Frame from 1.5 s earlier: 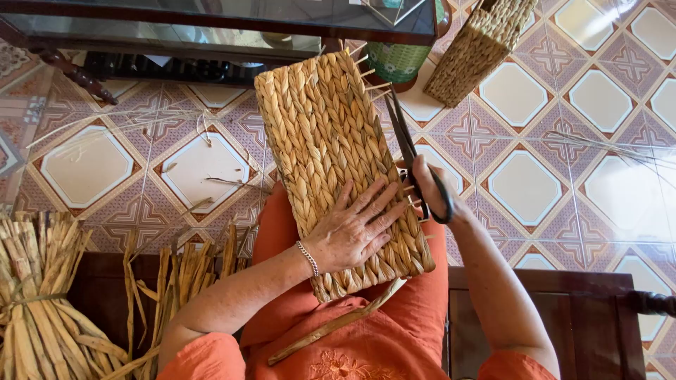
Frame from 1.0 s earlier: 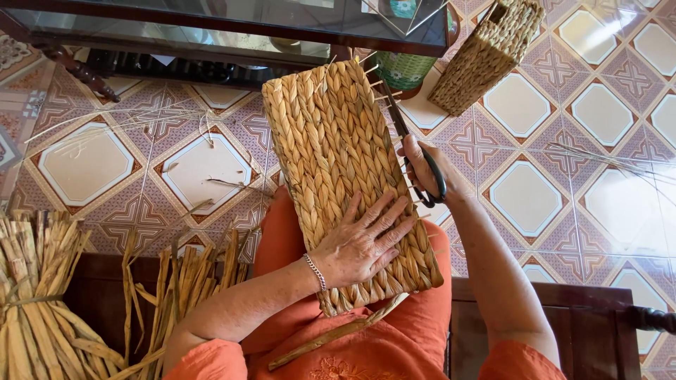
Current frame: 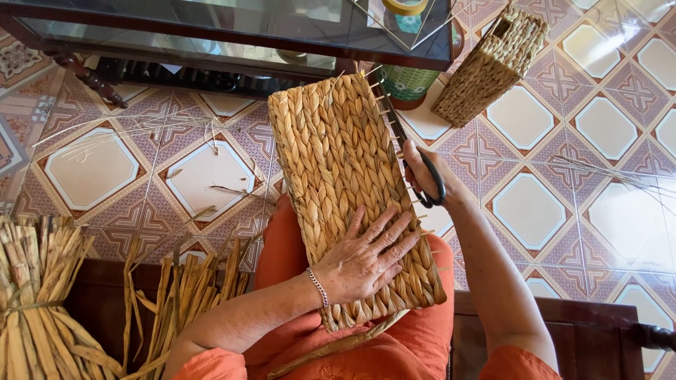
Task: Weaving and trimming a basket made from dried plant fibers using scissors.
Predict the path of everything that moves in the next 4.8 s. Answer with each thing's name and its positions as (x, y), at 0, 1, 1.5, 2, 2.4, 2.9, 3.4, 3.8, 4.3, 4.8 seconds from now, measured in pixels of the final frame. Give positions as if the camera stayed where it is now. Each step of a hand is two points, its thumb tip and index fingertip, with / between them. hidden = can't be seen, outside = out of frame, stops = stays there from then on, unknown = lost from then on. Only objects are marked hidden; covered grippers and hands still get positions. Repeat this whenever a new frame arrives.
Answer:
woven rectangular basket with protruding stakes and a loose strand: (353, 198) (349, 193) (350, 194) (347, 194) (352, 192) (353, 189) (355, 189) (353, 188) (354, 184) (344, 189)
large black scissors: (408, 146) (407, 153) (408, 153) (388, 165) (389, 173) (387, 143) (376, 137) (371, 139) (390, 156) (380, 164)
left hand: (397, 272)/(417, 233) (355, 187)/(356, 180) (338, 134)/(329, 137) (338, 133)/(328, 133) (308, 97)/(307, 100) (322, 95)/(320, 102) (334, 93)/(322, 94) (330, 99)/(324, 109) (308, 94)/(315, 97) (309, 162)/(302, 168)
right hand: (409, 143)/(409, 174) (386, 172)/(394, 157) (404, 188)/(418, 146) (391, 196)/(393, 157) (385, 200)/(397, 167) (382, 175)/(396, 139) (371, 166)/(387, 132) (368, 167)/(386, 144) (380, 179)/(392, 150) (373, 189)/(384, 157)

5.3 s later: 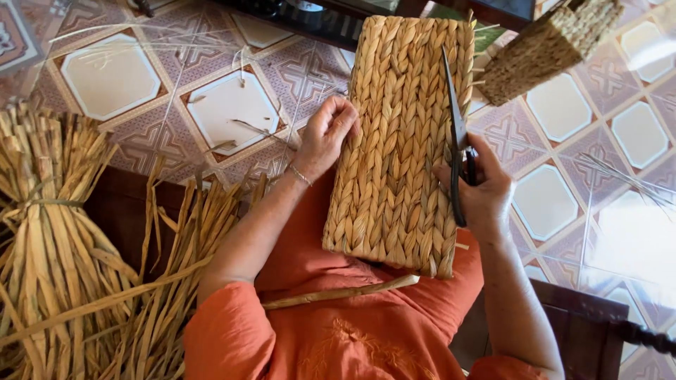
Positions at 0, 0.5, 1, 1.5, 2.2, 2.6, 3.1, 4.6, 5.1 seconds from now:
woven rectangular basket with protruding stakes and a loose strand: (404, 146) (421, 162) (419, 164) (419, 166) (401, 143) (378, 120) (373, 122) (377, 138) (389, 135)
large black scissors: (458, 137) (470, 155) (457, 191) (449, 192) (483, 150) (444, 176) (418, 163) (438, 208) (455, 215)
left hand: (352, 111)/(354, 118) (373, 119)/(374, 125) (372, 119)/(370, 125) (355, 88)/(356, 93) (373, 89)/(363, 66) (355, 145)/(306, 67) (356, 148)/(330, 103) (347, 202)/(336, 159) (364, 180)/(372, 156)
right hand: (438, 168)/(461, 137) (450, 181)/(475, 148) (453, 230)/(467, 181) (447, 226)/(461, 188) (461, 173)/(475, 148) (434, 188)/(454, 171) (416, 177)/(426, 165) (441, 209)/(435, 196) (448, 222)/(456, 213)

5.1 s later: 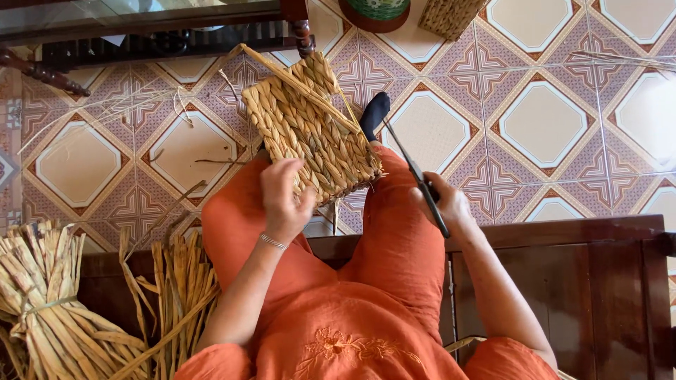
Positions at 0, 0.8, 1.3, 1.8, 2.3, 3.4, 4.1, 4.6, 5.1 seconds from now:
large black scissors: (420, 179) (425, 191) (421, 196) (405, 185) (399, 181) (362, 101) (361, 101) (358, 93) (374, 140)
left hand: (308, 184)/(300, 161) (371, 145)/(367, 147) (370, 145)/(374, 144) (371, 143)/(361, 143) (367, 144)/(359, 144) (321, 136)/(319, 133) (321, 137)/(319, 133) (273, 88)/(245, 86) (278, 150)/(246, 125)
right hand: (413, 190)/(424, 175) (417, 210)/(433, 189) (415, 204)/(423, 191) (404, 192)/(404, 192) (391, 185)/(400, 191) (353, 105)/(364, 116) (353, 102)/(367, 118) (349, 110)/(353, 92) (364, 157)/(368, 137)

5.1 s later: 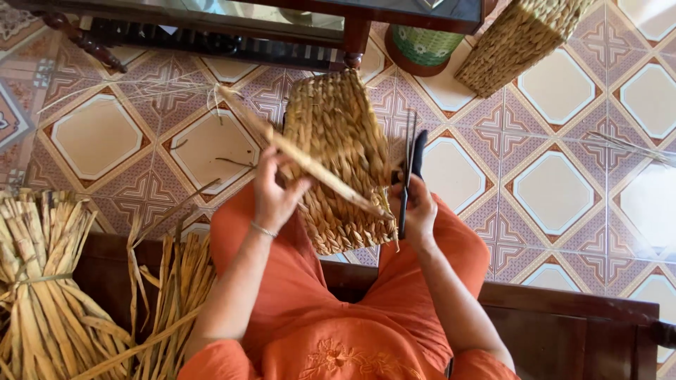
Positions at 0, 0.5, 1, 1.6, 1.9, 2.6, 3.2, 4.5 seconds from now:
woven rectangular basket with protruding stakes and a loose strand: (338, 160) (333, 158) (325, 153) (309, 155) (305, 157) (321, 170) (361, 174) (376, 182)
large black scissors: (407, 179) (415, 194) (416, 186) (399, 198) (382, 204) (377, 201) (431, 269) (462, 287)
left hand: (315, 174)/(290, 145) (290, 164)/(283, 158) (306, 170)/(292, 146) (306, 199)/(276, 179) (311, 190)/(305, 175) (304, 190)/(296, 186) (329, 235)/(314, 211) (412, 232)/(404, 229)
right hand: (394, 194)/(401, 175) (392, 205)/(402, 192) (396, 200)/(402, 188) (389, 210)/(406, 197) (373, 219)/(387, 201) (364, 222)/(372, 200) (406, 293)/(422, 267) (453, 311)/(478, 278)

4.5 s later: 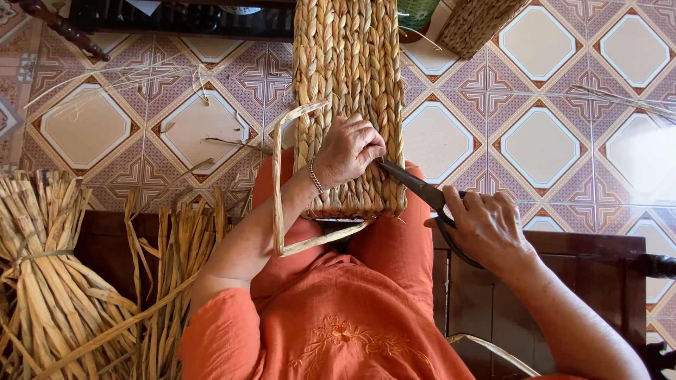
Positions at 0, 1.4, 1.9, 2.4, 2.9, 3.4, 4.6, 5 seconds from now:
large black scissors: (435, 198) (418, 158) (458, 147) (436, 131) (428, 123) (408, 164) (392, 171) (408, 140)
left hand: (386, 153)/(378, 150) (376, 124)/(371, 124) (371, 95)/(378, 98) (394, 85)/(393, 82) (373, 65)/(370, 68) (321, 156)/(318, 151) (296, 100)/(296, 102) (290, 89)/(277, 92)
right hand: (428, 223)/(449, 188) (409, 184)/(429, 143) (439, 175)/(462, 147) (422, 154)/(447, 121) (412, 145)/(435, 132) (406, 195)/(413, 153) (389, 200)/(396, 159) (401, 173)/(416, 128)

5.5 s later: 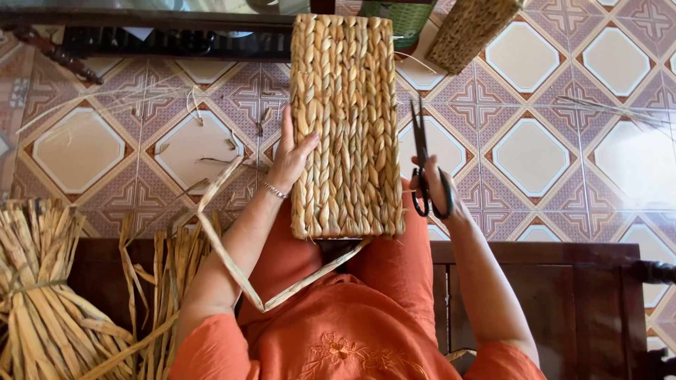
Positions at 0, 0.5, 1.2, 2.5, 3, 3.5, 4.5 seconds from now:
woven rectangular basket with protruding stakes and a loose strand: (345, 127) (344, 142) (344, 143) (332, 144) (328, 144) stops
large black scissors: (423, 160) (410, 141) (413, 145) (395, 98) (387, 90) (379, 77) (380, 75)
left hand: (316, 134)/(287, 105) (312, 154)/(282, 124) (311, 162)/(283, 128) (297, 165)/(270, 131) (293, 166)/(265, 133) (293, 169)/(266, 135) (290, 171)/(262, 137)
right hand: (435, 157)/(417, 161) (414, 141)/(400, 149) (414, 143)/(401, 153) (409, 89)/(387, 106) (400, 80)/(376, 103) (384, 68)/(371, 92) (380, 67)/(375, 97)

